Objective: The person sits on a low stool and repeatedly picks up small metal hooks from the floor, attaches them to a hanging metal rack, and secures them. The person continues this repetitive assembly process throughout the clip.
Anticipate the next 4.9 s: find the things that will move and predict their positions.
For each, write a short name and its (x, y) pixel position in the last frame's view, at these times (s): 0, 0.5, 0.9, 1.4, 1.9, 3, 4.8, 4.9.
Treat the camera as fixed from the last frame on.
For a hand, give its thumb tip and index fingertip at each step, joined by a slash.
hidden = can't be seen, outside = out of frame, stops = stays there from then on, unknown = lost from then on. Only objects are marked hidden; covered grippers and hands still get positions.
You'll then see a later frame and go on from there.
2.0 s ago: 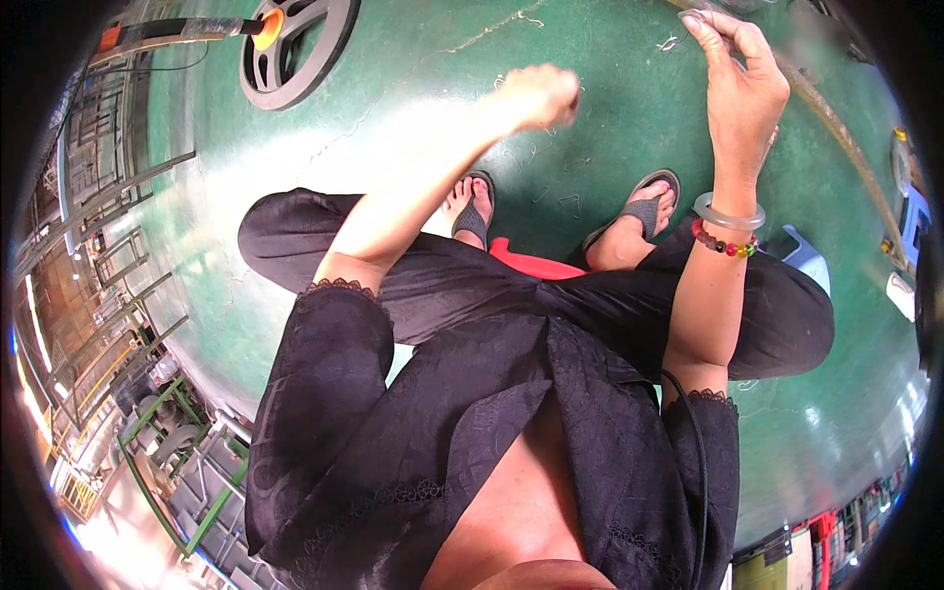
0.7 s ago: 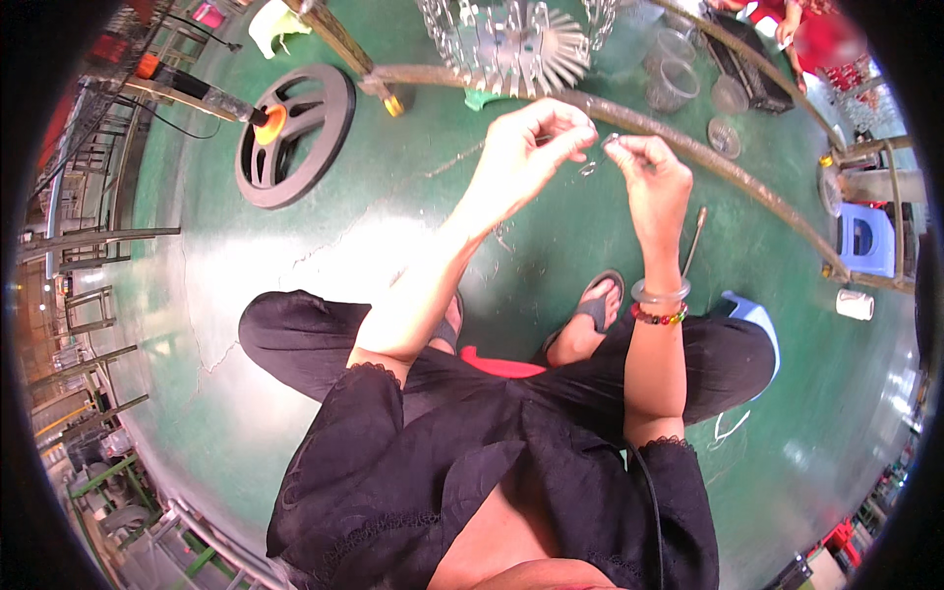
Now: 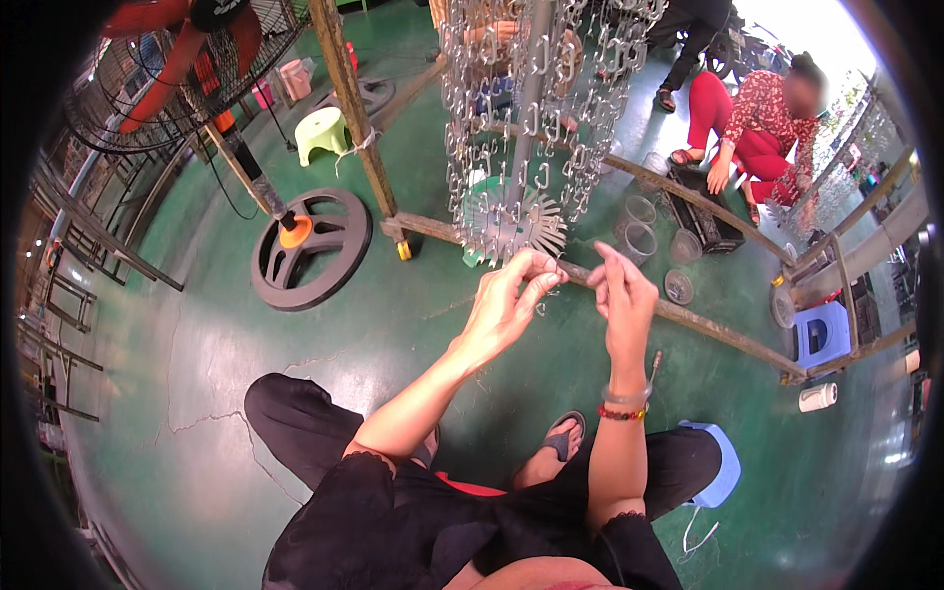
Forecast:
small bunch of metal hooks: (552, 280) (553, 249) (542, 245) (549, 247) (553, 224) (571, 223) hidden hidden
small metal hook: (597, 246) (566, 155) (565, 142) (572, 161) (584, 193) hidden hidden hidden
left hand: (556, 276)/(553, 270) (552, 248)/(549, 238) (545, 230)/(543, 225) (547, 230)/(545, 226) (552, 211)/(550, 206) (574, 233)/(571, 227) (550, 290)/(544, 285) (551, 290)/(544, 286)
right hand: (608, 260)/(597, 248) (580, 162)/(565, 155) (557, 161)/(575, 137) (568, 173)/(578, 161) (586, 198)/(573, 215) (586, 221)/(592, 205) (562, 273)/(570, 263) (560, 272)/(570, 263)

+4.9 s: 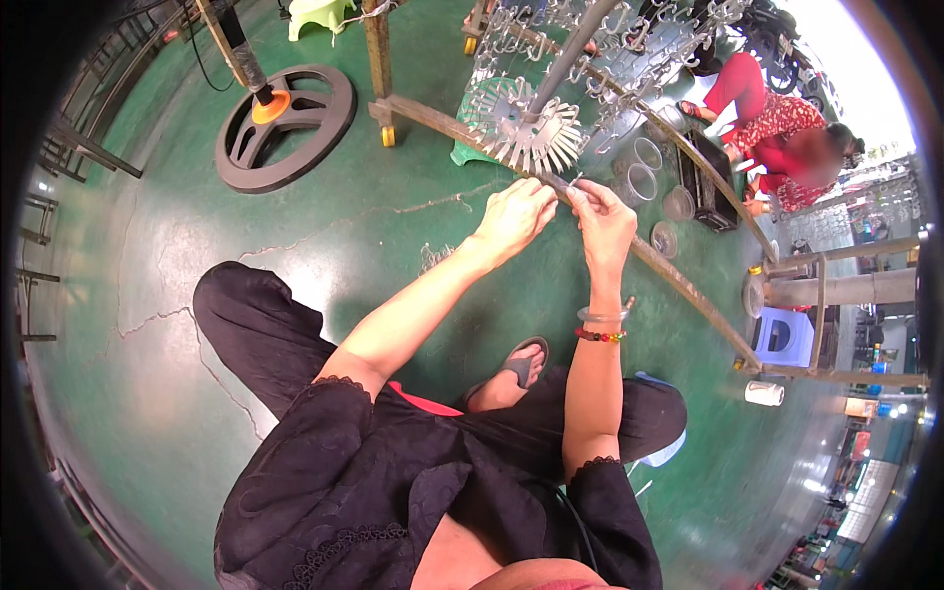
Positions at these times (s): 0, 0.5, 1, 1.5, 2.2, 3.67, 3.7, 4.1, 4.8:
left hand: (554, 207)/(547, 201) (563, 201)/(556, 192) (509, 190)/(512, 181) (525, 161)/(529, 149) (524, 150)/(532, 155) (513, 154)/(520, 154) stops
right hand: (570, 191)/(580, 185) (571, 180)/(574, 183) (565, 148)/(569, 152) (565, 140)/(569, 143) (561, 148)/(569, 154) (549, 149)/(552, 148) stops

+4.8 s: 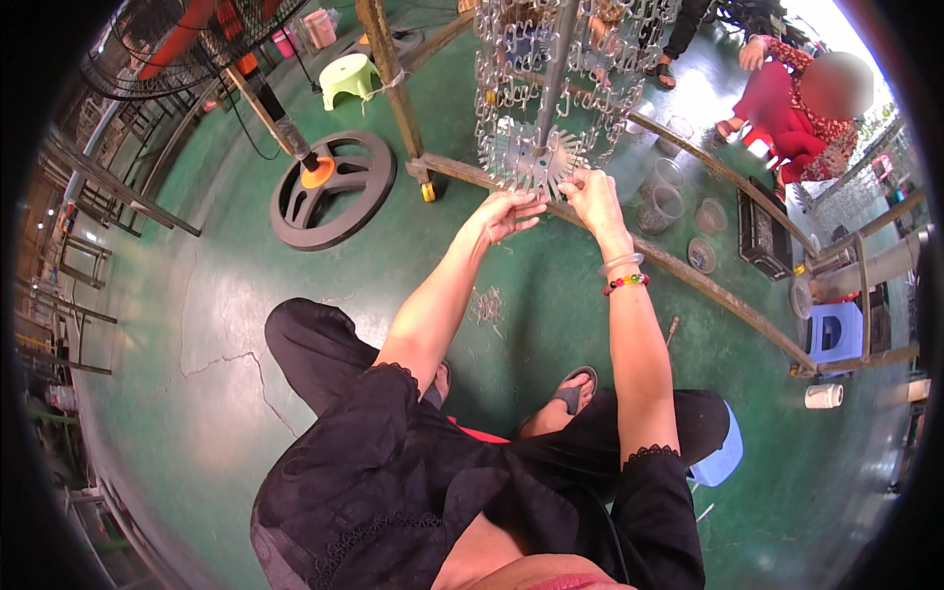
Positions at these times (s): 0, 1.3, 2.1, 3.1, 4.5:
left hand: (532, 194)/(540, 194) (528, 197)/(535, 198) (550, 235)/(552, 228) (567, 228)/(581, 231) (571, 219)/(577, 222)
right hand: (565, 184)/(569, 182) (559, 188)/(564, 191) (570, 197)/(574, 199) (578, 217)/(578, 211) (580, 205)/(581, 200)

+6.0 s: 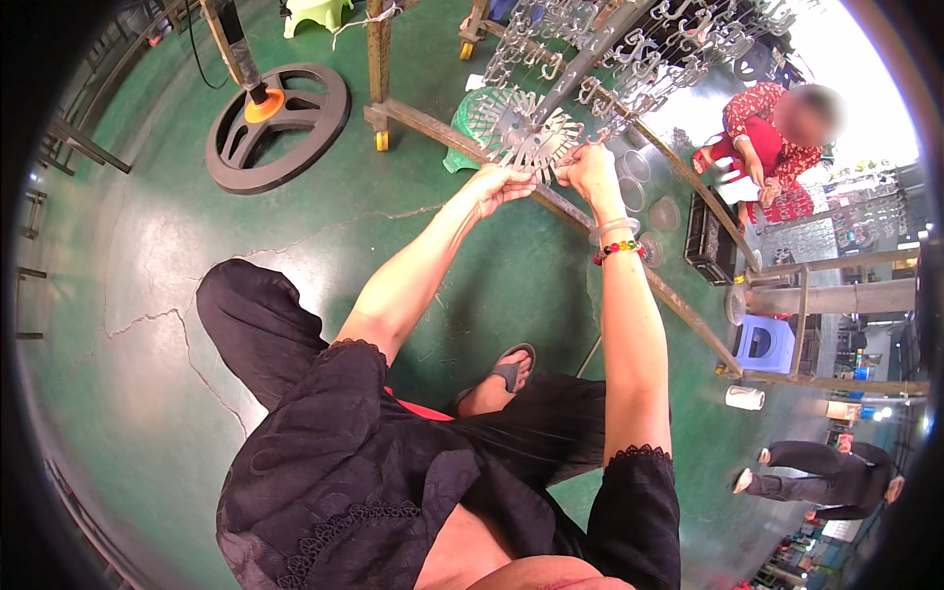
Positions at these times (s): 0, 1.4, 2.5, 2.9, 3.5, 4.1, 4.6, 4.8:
left hand: (528, 172)/(533, 172) (530, 178)/(534, 177) (515, 173)/(522, 175) (510, 167)/(518, 170) (496, 163)/(507, 165) (495, 173)/(504, 174) (523, 224)/(523, 228) (572, 193)/(572, 177)
right hand: (558, 168)/(560, 165) (557, 169)/(558, 164) (579, 190)/(584, 177) (586, 154)/(589, 142) (586, 163)/(586, 160) (597, 171)/(591, 166) (602, 172)/(596, 167) (611, 178)/(603, 172)

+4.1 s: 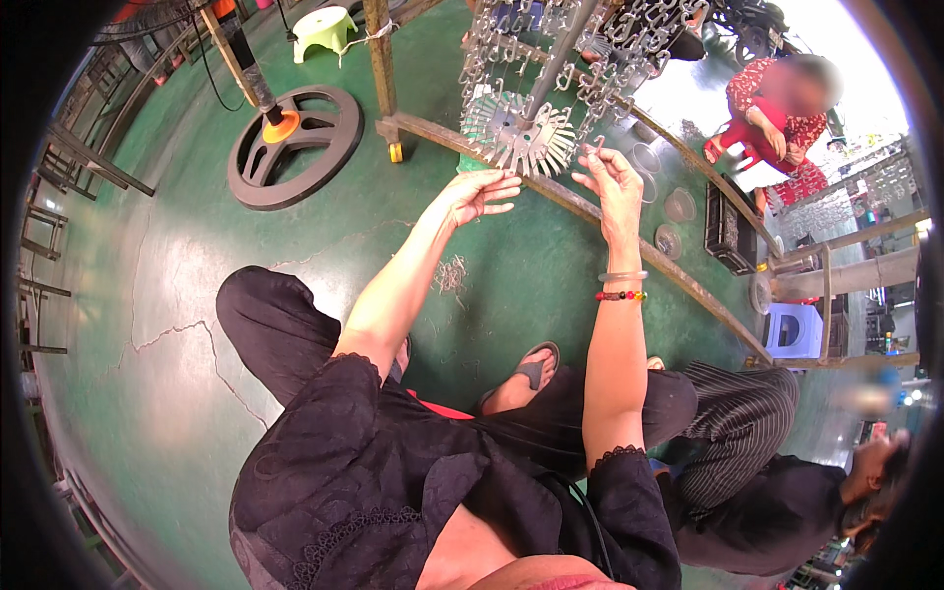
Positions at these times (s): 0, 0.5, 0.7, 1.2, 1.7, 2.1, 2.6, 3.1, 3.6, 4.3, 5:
left hand: (499, 171)/(510, 172) (530, 218)/(532, 223) (571, 180)/(571, 166) (577, 169)/(575, 166) (580, 177)/(574, 175) (580, 184)/(581, 170) (575, 208)/(571, 162) (558, 211)/(555, 185) (574, 200)/(572, 188) (548, 179)/(557, 185) (505, 230)/(510, 235)
right hand: (593, 156)/(587, 153) (598, 157)/(592, 153) (608, 162)/(600, 158) (605, 163)/(599, 159) (592, 161)/(594, 154) (591, 170)/(592, 162) (585, 163)/(591, 156) (579, 168)/(585, 163) (588, 182)/(596, 177) (561, 178)/(564, 171) (562, 157)/(566, 155)

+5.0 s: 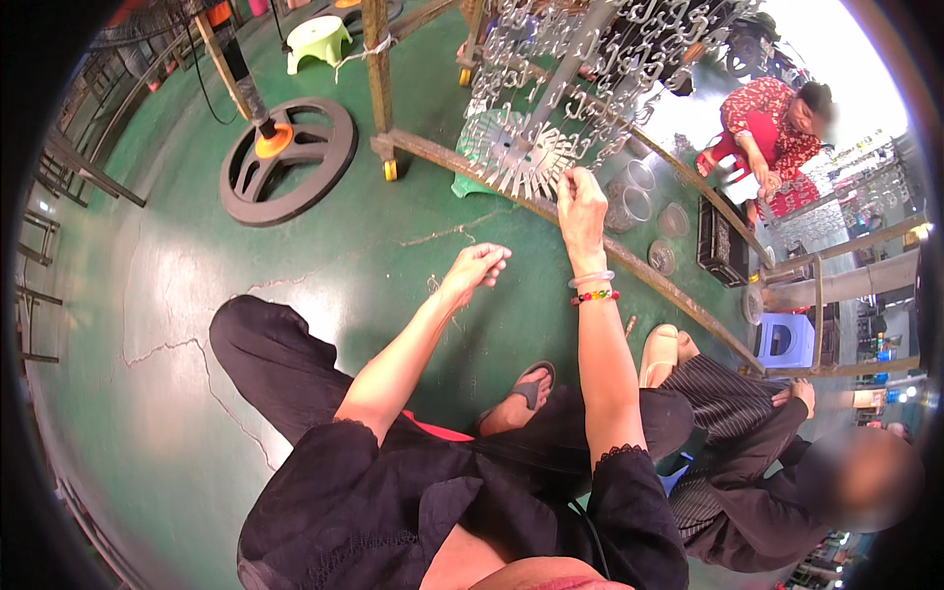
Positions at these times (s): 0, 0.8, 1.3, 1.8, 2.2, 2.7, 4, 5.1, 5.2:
left hand: (503, 252)/(508, 257) (554, 230)/(547, 234) (521, 256)/(516, 260) (512, 258)/(507, 261) (515, 256)/(511, 260) (553, 230)/(555, 231) (585, 224)/(584, 222) (421, 347)/(423, 343) (420, 348)/(422, 344)
right hand: (563, 180)/(568, 177) (590, 189)/(590, 193) (583, 180)/(592, 175) (559, 187)/(566, 178) (564, 191)/(575, 161) (575, 185)/(569, 186) (597, 241)/(583, 225) (538, 286)/(536, 280) (539, 284)/(537, 279)

